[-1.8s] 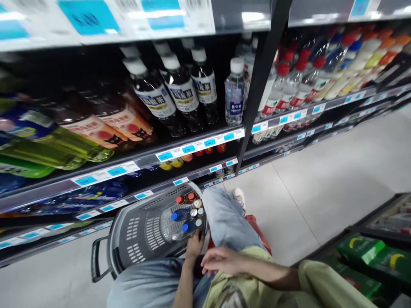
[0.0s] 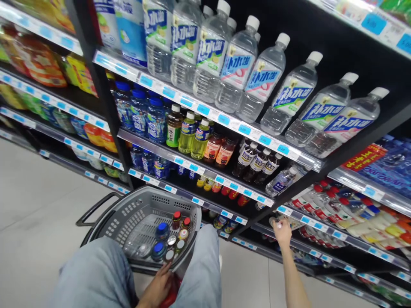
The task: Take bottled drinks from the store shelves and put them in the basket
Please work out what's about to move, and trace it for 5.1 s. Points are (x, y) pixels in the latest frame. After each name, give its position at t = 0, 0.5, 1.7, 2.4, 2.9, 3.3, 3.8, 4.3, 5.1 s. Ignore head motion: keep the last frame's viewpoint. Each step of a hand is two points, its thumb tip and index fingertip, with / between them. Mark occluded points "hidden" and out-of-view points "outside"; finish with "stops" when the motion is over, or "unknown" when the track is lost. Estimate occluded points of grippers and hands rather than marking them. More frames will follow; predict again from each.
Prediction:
white-labeled clear drink bottle: (277, 222) (255, 245) (192, 276) (191, 269) (192, 270) (194, 267) (192, 267) (197, 264) (196, 268)
left hand: (170, 281)/(174, 278) (179, 285)/(183, 281) (165, 288)/(171, 268) (165, 266)/(164, 295) unknown
right hand: (275, 219)/(278, 222) (264, 230)/(266, 234) (214, 259)/(213, 261) (210, 248)/(211, 254) (211, 249)/(212, 253) stops

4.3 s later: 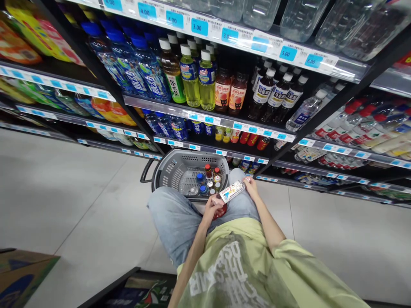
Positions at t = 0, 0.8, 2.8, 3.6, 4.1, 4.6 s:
white-labeled clear drink bottle: (232, 191) (232, 192) (231, 192) (228, 197) (216, 183) (185, 178)
left hand: (222, 205)/(218, 195) (224, 202)/(221, 194) (220, 197)/(215, 196) (213, 194)/(221, 200) (225, 205)/(225, 204) (224, 206)/(226, 205)

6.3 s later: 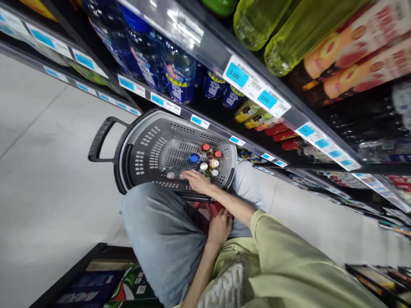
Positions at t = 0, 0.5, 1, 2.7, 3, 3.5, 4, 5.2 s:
green-labeled tea bottle: (220, 5) (220, 5) (220, 5) (220, 5) (220, 5) (220, 5) (220, 5) (232, 150)
left hand: (228, 216)/(230, 213) (224, 218)/(227, 215) (225, 222)/(228, 218) (224, 223)/(224, 220) (221, 221)/(225, 221) (221, 220)/(223, 218) (224, 223)/(225, 216) (227, 216)/(227, 214)
right hand: (191, 181)/(180, 180) (202, 201)/(197, 206) (215, 207)/(207, 213) outside (388, 108)/outside (269, 142)/(256, 116) unknown

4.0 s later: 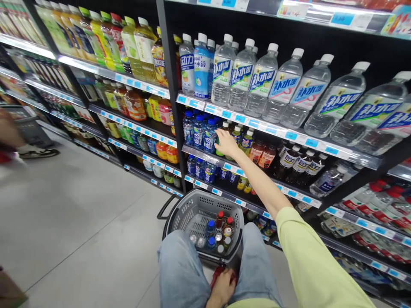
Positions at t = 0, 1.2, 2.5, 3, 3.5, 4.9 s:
green-labeled tea bottle: (221, 144) (242, 210) (242, 258) (243, 258) (245, 252) (242, 256)
left hand: (237, 284)/(238, 279) (234, 257)/(238, 264) (238, 284)/(233, 269) (238, 286)/(234, 267) (241, 268)/(231, 250) (232, 274)/(229, 262)
right hand: (216, 144)/(214, 131) (252, 187)/(256, 196) (254, 237)/(255, 236) (256, 236)/(256, 235) unknown

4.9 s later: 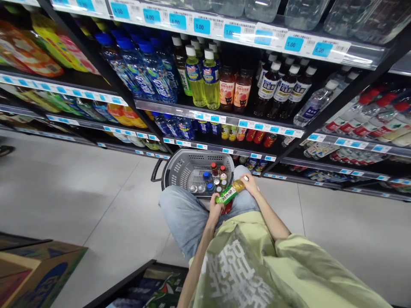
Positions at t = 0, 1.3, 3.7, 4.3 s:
green-labeled tea bottle: (231, 192) (231, 196) (185, 186) (185, 186)
left hand: (222, 205)/(219, 198) (219, 197)/(218, 198) (223, 198)/(223, 195) (223, 203)/(222, 198)
right hand: (240, 177)/(242, 179) (239, 190)/(237, 185) (197, 186)/(191, 186) (200, 180)/(197, 181)

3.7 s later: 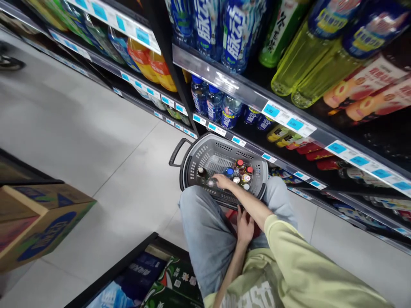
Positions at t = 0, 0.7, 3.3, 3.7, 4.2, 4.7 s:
large blue sports drink bottle: (239, 33) (239, 33) (261, 227) (262, 226) (260, 220) (260, 225)
left hand: (251, 217)/(250, 209) (250, 223)/(247, 212) (278, 252)/(272, 232) (273, 239)/(270, 231) (278, 250)/(267, 226) (276, 251)/(270, 236)
right hand: (218, 183)/(211, 179) (228, 183)/(222, 181) unknown

